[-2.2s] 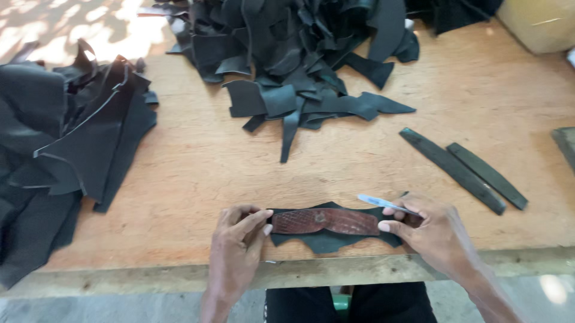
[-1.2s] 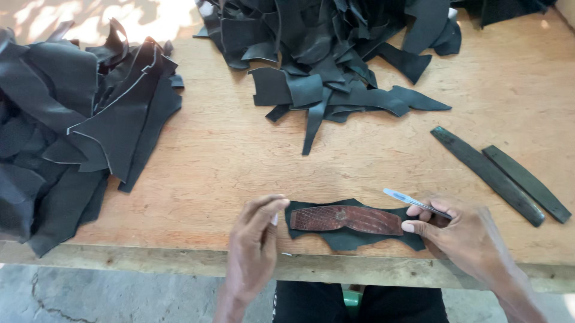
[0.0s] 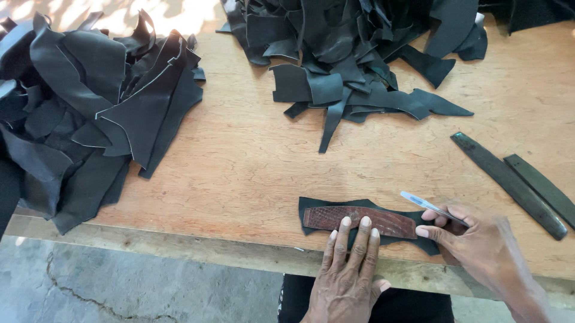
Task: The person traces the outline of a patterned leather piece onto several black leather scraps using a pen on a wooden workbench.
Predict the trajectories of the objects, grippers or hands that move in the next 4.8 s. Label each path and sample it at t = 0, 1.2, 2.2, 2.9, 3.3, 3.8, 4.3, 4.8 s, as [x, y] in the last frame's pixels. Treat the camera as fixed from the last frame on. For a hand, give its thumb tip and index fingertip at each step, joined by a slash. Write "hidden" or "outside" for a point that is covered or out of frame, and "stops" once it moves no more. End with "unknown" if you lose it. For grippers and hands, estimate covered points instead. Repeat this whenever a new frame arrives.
pen with pale blue cap: [434, 208] [555, 149] [388, 167] [297, 189] [309, 178] [319, 185] [392, 187] [459, 217]
brown patterned leather template: [359, 221] [362, 220] [352, 215] [384, 211] [326, 214] [333, 217] [356, 218] [360, 222]
left hand: [391, 286]/[374, 233] [397, 271]/[388, 226] [391, 271]/[383, 221] [391, 269]/[369, 219] [390, 271]/[379, 229] [396, 274]/[387, 223] [389, 271]/[385, 223] [391, 275]/[389, 224]
right hand: [416, 230]/[427, 220] [521, 163]/[488, 172] [360, 196]/[354, 198] [293, 217]/[297, 212] [302, 197]/[299, 191] [306, 206]/[306, 201] [376, 202]/[372, 195] [431, 227]/[429, 219]

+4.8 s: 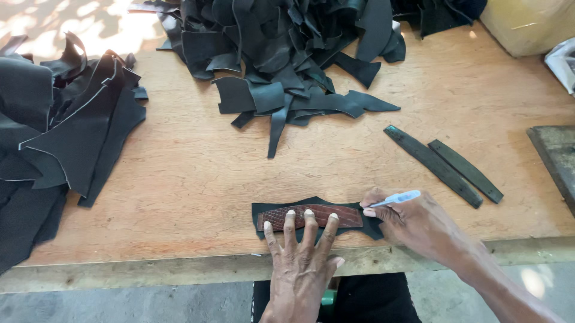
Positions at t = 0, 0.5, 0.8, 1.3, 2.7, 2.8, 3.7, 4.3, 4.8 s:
pen with pale blue cap: [391, 200] [398, 215] [399, 221] [293, 219] [373, 215] [382, 214] [348, 205] [386, 156] [442, 141]
brown patterned leather template: [310, 217] [313, 217] [329, 213] [334, 212] [303, 213] [306, 213] [315, 206] [363, 143] [363, 133]
wide scalloped black leather scrap: [321, 227] [321, 227] [321, 227] [321, 227] [321, 227] [321, 227] [321, 235] [341, 210] [375, 187]
left hand: [342, 263]/[336, 215] [346, 262]/[341, 213] [337, 239]/[332, 216] [331, 200]/[309, 209] [338, 192]/[326, 209] [338, 194]/[326, 209] [277, 218]/[270, 196] [293, 224]/[290, 189] [299, 189]/[307, 167]
right hand: [368, 212]/[368, 206] [376, 223]/[371, 215] [362, 237]/[356, 226] [263, 232]/[266, 222] [343, 230]/[341, 218] [351, 228]/[354, 220] [351, 223]/[361, 196] [380, 173]/[404, 164] [443, 163]/[436, 174]

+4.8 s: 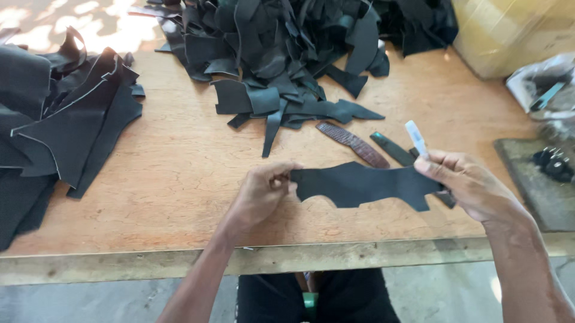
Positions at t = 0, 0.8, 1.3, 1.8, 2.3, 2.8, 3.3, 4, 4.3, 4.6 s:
pen with pale blue cap: [420, 146] [370, 172] [378, 174] [357, 197] [355, 194] [355, 190] [354, 189] [357, 129] [435, 59] [329, 89]
wide scalloped black leather scrap: [361, 185] [333, 202] [293, 166] [105, 122] stops
small squarish black leather scrap: [232, 97] [232, 97] [232, 97] [232, 97] [226, 93] [234, 104] [207, 115] [341, 150] [403, 83] [407, 89]
left hand: [291, 188]/[298, 168] [292, 195]/[285, 173] [250, 166]/[262, 150] [174, 78]/[175, 66] [227, 108]/[216, 88] [238, 115]/[222, 84] [196, 115]/[191, 103] [329, 128]/[325, 130] [273, 94]/[251, 74] [276, 97]/[263, 85]
right hand: [421, 165]/[415, 175] [372, 203]/[387, 198] [372, 187]/[372, 185] [352, 202]/[358, 199] [352, 197]/[360, 194] [356, 195]/[363, 188] [357, 192]/[364, 189] [356, 145]/[359, 146] [405, 81]/[433, 78] [327, 109]/[339, 92]

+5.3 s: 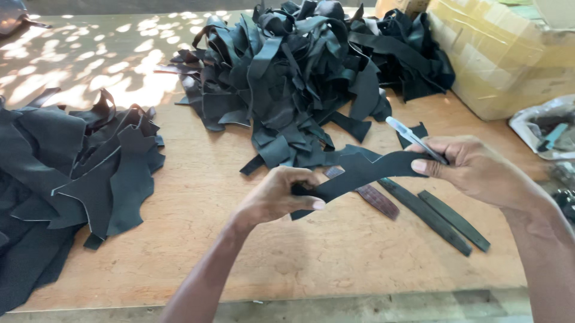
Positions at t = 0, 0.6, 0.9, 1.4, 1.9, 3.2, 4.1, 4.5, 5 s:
pen with pale blue cap: [416, 140] [442, 209] [464, 207] [471, 201] [362, 217] [475, 134] [439, 225] [464, 229] [419, 244]
long dark leather template: [426, 214] [426, 214] [426, 214] [426, 214] [426, 214] [426, 214] [426, 214] [431, 216] [356, 263]
curved black leather strip with tab: [359, 173] [331, 257] [330, 257] [332, 253] [336, 239] [410, 125] stops
long pointed black leather scrap: [346, 153] [346, 153] [346, 153] [346, 153] [346, 153] [406, 178] [323, 248] [326, 249] [317, 271]
left hand: [325, 208]/[320, 196] [278, 246]/[282, 238] [271, 246]/[278, 238] [275, 249]/[280, 233] [291, 220]/[297, 207] [341, 205]/[343, 169] [266, 258]/[260, 234] [269, 258]/[275, 233] [270, 271]/[278, 246]
right hand: [411, 168]/[404, 158] [450, 221]/[453, 216] [463, 234]/[479, 227] [466, 217]/[477, 210] [360, 244]/[372, 232] [447, 155]/[439, 147] [438, 246]/[457, 240] [463, 258]/[482, 249] [428, 273]/[426, 268]

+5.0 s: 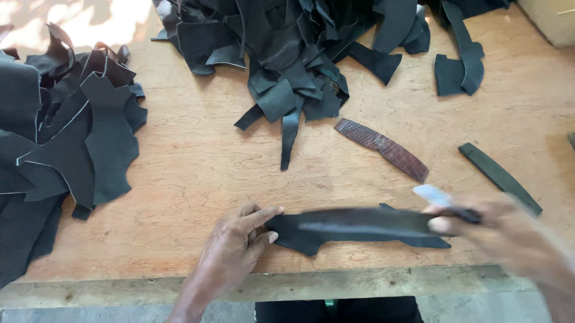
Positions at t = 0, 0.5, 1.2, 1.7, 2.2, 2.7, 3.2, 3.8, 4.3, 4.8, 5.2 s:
pen with pale blue cap: [446, 203] [395, 202] [412, 214] [424, 219] [417, 213] [411, 228] [414, 242] [421, 246] [418, 247] [409, 226] [402, 200]
long dark leather template: [370, 223] [344, 218] [340, 207] [342, 216] [340, 208] [343, 210] [340, 220] [342, 218] [345, 222] [342, 219] [364, 185]
long pointed black leather scrap: [328, 238] [327, 239] [323, 235] [348, 214] [348, 214] [348, 214] [348, 214] [348, 214] [348, 214] [348, 214] [352, 229]
left hand: [274, 240]/[283, 210] [280, 241]/[281, 214] [276, 234]/[281, 219] [358, 281]/[345, 242] [325, 261]/[309, 222] [313, 257]/[314, 218] [314, 251]/[307, 239] [294, 236]/[292, 220] [292, 241]/[291, 226] [291, 237]/[289, 223] [293, 242]/[273, 210]
right hand: [453, 235]/[450, 228] [389, 225]/[398, 220] [402, 226]/[398, 216] [412, 234]/[408, 222] [409, 222]/[407, 212] [411, 228]/[402, 217] [414, 238]/[403, 223] [426, 242]/[410, 230] [420, 242]/[406, 227] [407, 243]/[400, 217] [406, 207]/[420, 195]

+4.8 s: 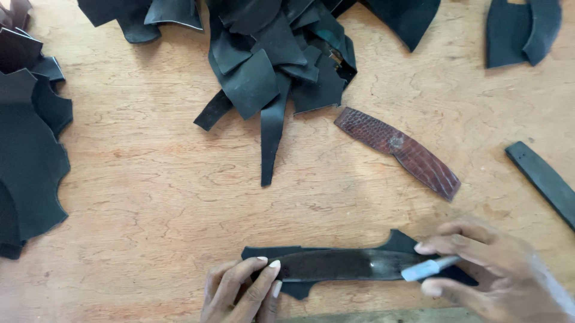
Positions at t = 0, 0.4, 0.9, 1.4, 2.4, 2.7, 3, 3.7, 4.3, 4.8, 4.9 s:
pen with pale blue cap: [435, 266] [433, 243] outside [395, 254] [318, 241] [480, 214] [419, 287] [397, 256] [460, 232] [227, 268] [228, 269]
long dark leather template: [346, 266] [374, 217] [451, 142] stops
short dark leather template: [545, 179] [545, 179] [561, 194] [378, 274] [315, 273] [315, 276] [317, 274] [320, 267] [309, 270] [265, 253] [265, 256]
long pointed black leather scrap: [353, 251] [359, 279] [356, 297] [307, 305] [335, 302] [335, 302] [385, 298] [381, 281] outside stops
left hand: [279, 280]/[276, 264] [281, 286]/[253, 250] [262, 305]/[240, 254] [265, 313]/[239, 258] outside/[303, 297] outside/[304, 297] outside/[305, 296] outside/[310, 291] outside/[329, 282] outside/[340, 280] outside/[339, 279]
right hand: [431, 290]/[424, 250] [438, 258]/[459, 236] outside [415, 276]/[418, 268] [337, 262]/[348, 249] [459, 245]/[463, 235] [406, 296]/[411, 272] [379, 270]/[399, 259] [385, 255]/[363, 257] [203, 316]/[219, 290] [209, 315]/[222, 289]

